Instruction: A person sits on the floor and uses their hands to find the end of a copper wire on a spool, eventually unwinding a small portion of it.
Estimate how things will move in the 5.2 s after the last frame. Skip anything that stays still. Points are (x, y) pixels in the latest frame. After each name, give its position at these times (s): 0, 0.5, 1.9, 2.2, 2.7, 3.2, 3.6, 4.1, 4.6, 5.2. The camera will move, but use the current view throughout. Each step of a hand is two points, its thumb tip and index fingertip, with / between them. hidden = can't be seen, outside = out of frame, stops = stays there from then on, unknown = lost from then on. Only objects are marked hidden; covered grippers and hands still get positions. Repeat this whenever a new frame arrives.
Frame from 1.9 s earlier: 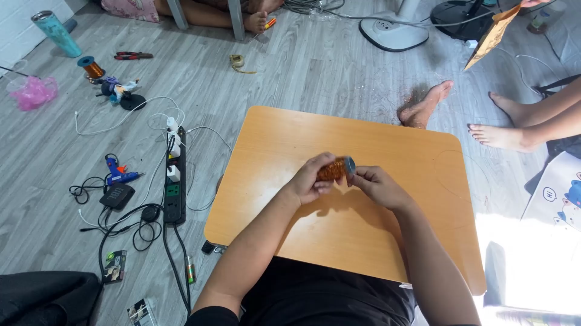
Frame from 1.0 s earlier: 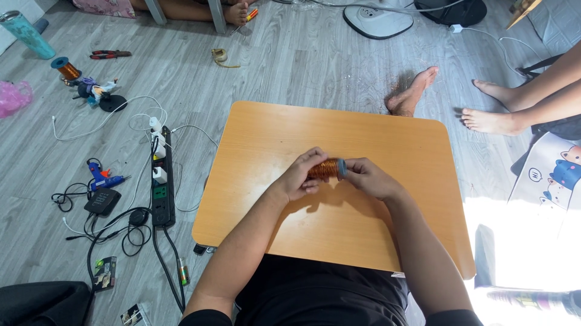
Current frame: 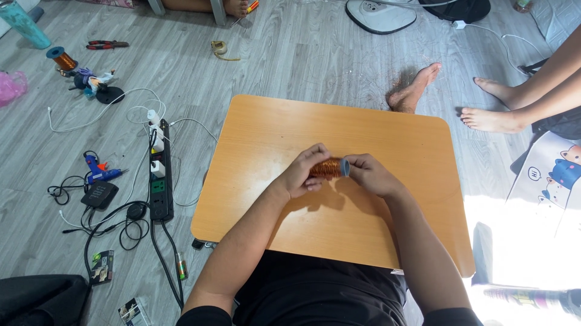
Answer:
slim gray spool of copper wire: (330, 168) (324, 153) (331, 182) (324, 161) (331, 161) (329, 158) (323, 161) (335, 154) (320, 138) (333, 140)
left hand: (328, 153)/(326, 157) (328, 149)/(325, 141) (331, 163)/(325, 174) (321, 149)/(313, 154) (320, 139)/(329, 148) (340, 162)/(336, 149) (325, 140)/(332, 155) (322, 140)/(332, 140) (326, 149)/(314, 133) (322, 146)/(315, 139)
right hand: (340, 163)/(339, 175) (338, 162)/(332, 173) (341, 167)/(342, 178) (339, 170)/(338, 182) (335, 173)/(344, 185) (335, 171)/(335, 183) (342, 160)/(338, 171) (346, 158)/(346, 169) (347, 159)/(343, 158) (345, 158)/(341, 153)

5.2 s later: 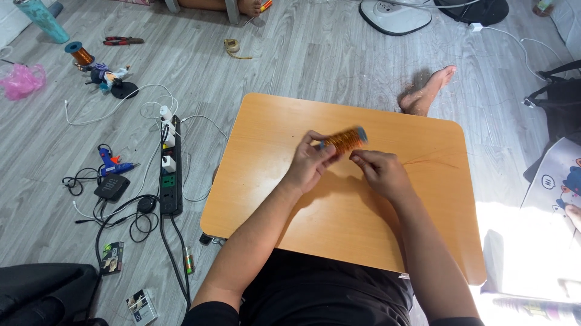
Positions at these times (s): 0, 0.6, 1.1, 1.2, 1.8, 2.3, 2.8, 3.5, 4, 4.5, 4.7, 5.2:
slim gray spool of copper wire: (344, 140) (352, 165) (349, 182) (351, 183) (329, 155) (325, 151) (322, 149) (161, 127) (25, 110) (297, 69) (323, 83) (316, 131)
left hand: (333, 147)/(326, 139) (347, 175)/(344, 153) (342, 194)/(347, 170) (352, 202)/(355, 172) (348, 157)/(336, 146) (343, 150)/(328, 145) (340, 155)/(322, 140) (166, 114)/(156, 120) (4, 88)/(5, 90) (333, 78)/(311, 61) (339, 87)/(330, 71) (325, 131)/(320, 120)
right hand: (355, 159)/(352, 154) (367, 153)/(366, 154) (357, 159)/(355, 160) (353, 160)/(352, 161) (353, 161)/(351, 164) (351, 162)/(349, 163) (362, 158)/(359, 159) (498, 150)/(492, 154) (537, 221)/(527, 199) (403, 130)/(376, 84) (362, 131)/(356, 150) (381, 143)/(374, 150)

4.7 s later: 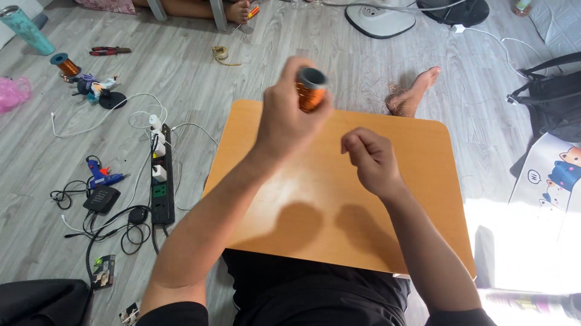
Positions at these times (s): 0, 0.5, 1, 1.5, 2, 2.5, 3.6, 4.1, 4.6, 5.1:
slim gray spool of copper wire: (310, 91) (307, 136) (338, 158) (349, 155) (341, 152) (345, 163) (327, 150) (332, 146) (343, 177) (327, 142)
left hand: (326, 94)/(316, 79) (316, 136)/(311, 125) (340, 168)/(346, 140) (346, 166)/(351, 147) (338, 163)/(345, 143) (344, 179)/(346, 151) (331, 164)/(320, 146) (335, 161)/(327, 138) (340, 190)/(351, 168) (331, 151)/(330, 129)
right hand: (351, 136)/(346, 154) (372, 146)/(365, 153) (366, 155)/(359, 156) (364, 155)/(360, 157) (353, 163)/(351, 159) (361, 155)/(357, 154) (340, 169)/(338, 166) (351, 156)/(347, 157) (356, 160)/(356, 161) (344, 171)/(343, 168)

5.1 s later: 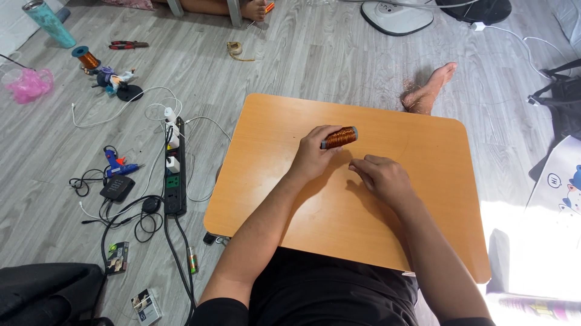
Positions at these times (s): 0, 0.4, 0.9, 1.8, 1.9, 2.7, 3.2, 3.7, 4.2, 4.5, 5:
slim gray spool of copper wire: (339, 139) (356, 174) (345, 147) (326, 130) (335, 138) (338, 136) (351, 166) (347, 149) (340, 152) (335, 144) (330, 140)
left hand: (342, 148)/(342, 125) (354, 190)/(364, 164) (346, 157)/(346, 138) (332, 139)/(319, 124) (338, 149)/(332, 132) (342, 149)/(334, 130) (347, 178)/(351, 162) (347, 160)/(342, 140) (355, 161)/(348, 149) (350, 150)/(342, 138) (345, 143)/(335, 131)
right hand: (354, 168)/(354, 165) (372, 152)/(370, 154) (360, 161)/(357, 160) (359, 166)/(356, 164) (361, 169)/(354, 166) (362, 160)/(360, 159) (377, 153)/(372, 155) (359, 158)/(362, 163) (352, 164)/(355, 171) (353, 162)/(358, 169) (356, 158)/(357, 161)

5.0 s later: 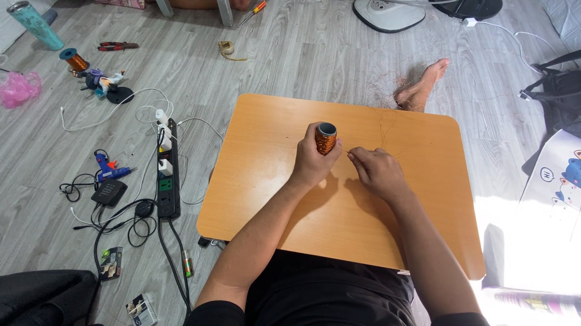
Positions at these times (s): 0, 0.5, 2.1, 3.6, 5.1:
slim gray spool of copper wire: (325, 139) (332, 145) hidden (322, 136) (264, 121)
left hand: (340, 142)/(330, 130) (340, 148)/(334, 130) (19, 26)/(30, 30) (333, 144)/(323, 137) (272, 118)/(266, 113)
right hand: (351, 157)/(353, 160) (352, 158)/(348, 156) (524, 209)/(532, 188) (410, 156)/(399, 159) (389, 160)/(382, 160)

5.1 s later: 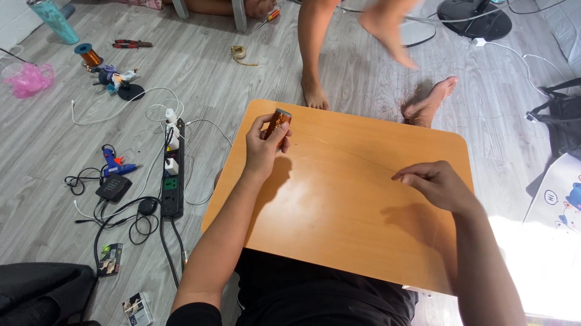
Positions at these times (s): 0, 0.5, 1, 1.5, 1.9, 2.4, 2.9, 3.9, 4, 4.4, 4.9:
slim gray spool of copper wire: (278, 127) (358, 185) (317, 131) (366, 200) (329, 151) (349, 173) (340, 156) (359, 179) (358, 177) (362, 174) (366, 182)
left hand: (286, 124)/(280, 118) (363, 199)/(370, 169) (330, 138)/(310, 123) (363, 213)/(364, 192) (327, 162)/(326, 142) (346, 186)/(346, 167) (347, 167)/(334, 151) (350, 188)/(357, 174) (350, 186)/(356, 174) (359, 186)/(358, 171) (358, 191)/(364, 177)
right hand: (402, 173)/(394, 173) (416, 141)/(413, 136) (362, 179)/(354, 175) (385, 152)/(381, 149) (354, 183)/(346, 175) (370, 169)/(362, 167) (358, 182)/(348, 191) (442, 267)/(424, 273) (442, 277)/(430, 285) (447, 262)/(450, 287) (507, 274)/(496, 274)

